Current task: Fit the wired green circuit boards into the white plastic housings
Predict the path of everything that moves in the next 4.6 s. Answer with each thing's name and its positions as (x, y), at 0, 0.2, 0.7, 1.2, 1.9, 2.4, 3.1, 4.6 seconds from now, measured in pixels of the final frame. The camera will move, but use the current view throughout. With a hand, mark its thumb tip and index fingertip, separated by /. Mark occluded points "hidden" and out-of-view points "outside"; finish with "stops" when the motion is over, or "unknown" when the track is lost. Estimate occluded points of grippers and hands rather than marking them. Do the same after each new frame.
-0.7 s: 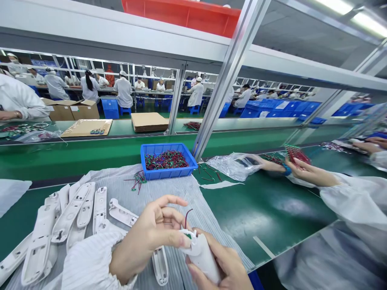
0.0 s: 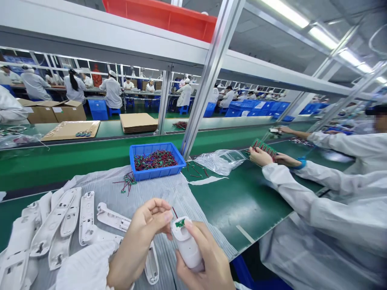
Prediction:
white plastic housing: (188, 246) (185, 253) (182, 254) (186, 244) (223, 214) stops
white plastic housing: (151, 262) (151, 262) (151, 262) (151, 262) (151, 262) (151, 262) (168, 240) (174, 245)
wired green circuit board: (180, 224) (177, 233) (173, 232) (172, 221) (201, 203) (216, 194) stops
wired green circuit board: hidden hidden hidden hidden (126, 185) (116, 169) (137, 215) (162, 225)
left hand: (175, 209)/(174, 213) (173, 206)/(177, 210) (165, 203)/(160, 211) (176, 243)/(176, 256) (123, 193)/(125, 192) (116, 170)/(116, 172) (136, 210)/(139, 220) (162, 226)/(162, 193)
right hand: (187, 249)/(182, 223) (186, 253)/(181, 232) (183, 257)/(174, 228) (180, 248)/(173, 217) (213, 201)/(217, 193) (149, 226)/(152, 206) (160, 219)/(163, 197) (171, 238)/(166, 216)

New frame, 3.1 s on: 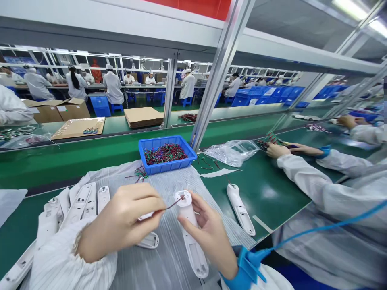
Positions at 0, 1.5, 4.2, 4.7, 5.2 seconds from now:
white plastic housing: (192, 234) (203, 240) (248, 205) (252, 200) (251, 197)
wired green circuit board: (162, 210) (190, 220) hidden hidden hidden
left hand: (161, 205)/(165, 215) (189, 221)/(184, 187) (171, 217)/(170, 234) (141, 209)/(148, 203) (207, 193)/(209, 195)
right hand: (180, 213)/(181, 191) (197, 233)/(192, 211) (238, 211)/(227, 186) (233, 194)/(231, 181) (239, 191)/(236, 180)

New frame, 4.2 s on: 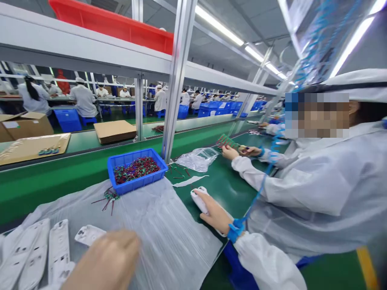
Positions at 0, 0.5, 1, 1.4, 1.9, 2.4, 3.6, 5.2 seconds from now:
white plastic housing: (212, 206) (214, 201) (216, 197) (218, 197) (223, 199) (219, 198) (223, 202) (223, 202)
white plastic housing: (91, 235) (91, 235) (91, 235) (91, 235) (91, 235) (91, 235) (117, 235) hidden
wired green circuit board: hidden hidden hidden hidden hidden hidden (116, 197) (182, 235)
left hand: (133, 240)/(134, 260) (105, 236)/(116, 227) (173, 203)/(176, 204) (205, 179)/(200, 179) (212, 183)/(207, 183) (178, 180)/(173, 183) (118, 196)/(114, 198) (162, 237)/(153, 207)
right hand: (206, 213)/(194, 190) (199, 198)/(198, 185) (205, 194)/(202, 183) (209, 196)/(204, 186) (211, 196)/(207, 192) (210, 195)/(206, 187) (127, 243)/(120, 238) unknown

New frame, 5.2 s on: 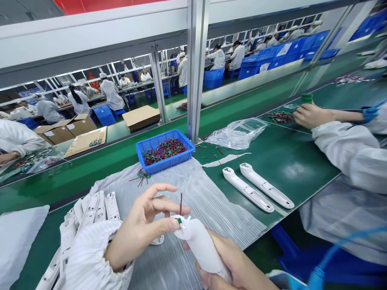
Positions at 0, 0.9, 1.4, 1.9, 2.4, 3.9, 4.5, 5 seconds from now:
white plastic housing: hidden (204, 228) (205, 211) (236, 186) (245, 194) stops
white plastic housing: (155, 239) (155, 239) (150, 237) (146, 235) (210, 279) (172, 206) (173, 213) hidden
wired green circuit board: (180, 221) (194, 210) (196, 198) (212, 184) (224, 174) stops
wired green circuit board: hidden hidden hidden hidden hidden (204, 237) (212, 248) (205, 256)
left hand: (181, 217)/(174, 189) (180, 197)/(182, 204) (185, 220)/(189, 223) (133, 235)/(143, 233) (195, 261)/(208, 270) (213, 234)/(209, 242) (222, 244)/(219, 252) (209, 252)/(213, 262)

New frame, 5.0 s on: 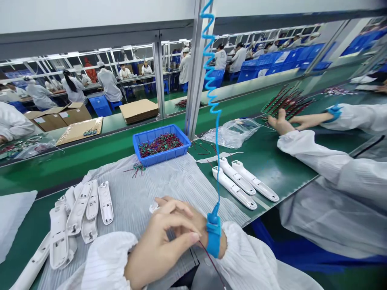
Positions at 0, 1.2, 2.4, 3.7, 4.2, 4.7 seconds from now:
white plastic housing: hidden (175, 206) (178, 244) (189, 227) (200, 222) (210, 218)
wired green circuit board: (196, 238) (195, 258) (162, 209) (178, 216) (189, 203) (197, 193)
left hand: (199, 235)/(203, 243) (204, 265)/(203, 268) (153, 212)/(163, 209) (178, 208)/(168, 202) unknown

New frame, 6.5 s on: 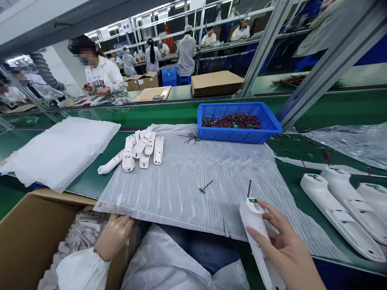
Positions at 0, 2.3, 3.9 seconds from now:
white plastic housing: (261, 246) (346, 194) (373, 213)
white plastic housing: (158, 150) (158, 150) (148, 147)
wired green circuit board: (252, 201) (328, 170) (339, 173)
wired green circuit board: (203, 190) (203, 190) (214, 193)
right hand: (249, 220)/(252, 200) (311, 190)/(306, 178) (219, 193)/(213, 195)

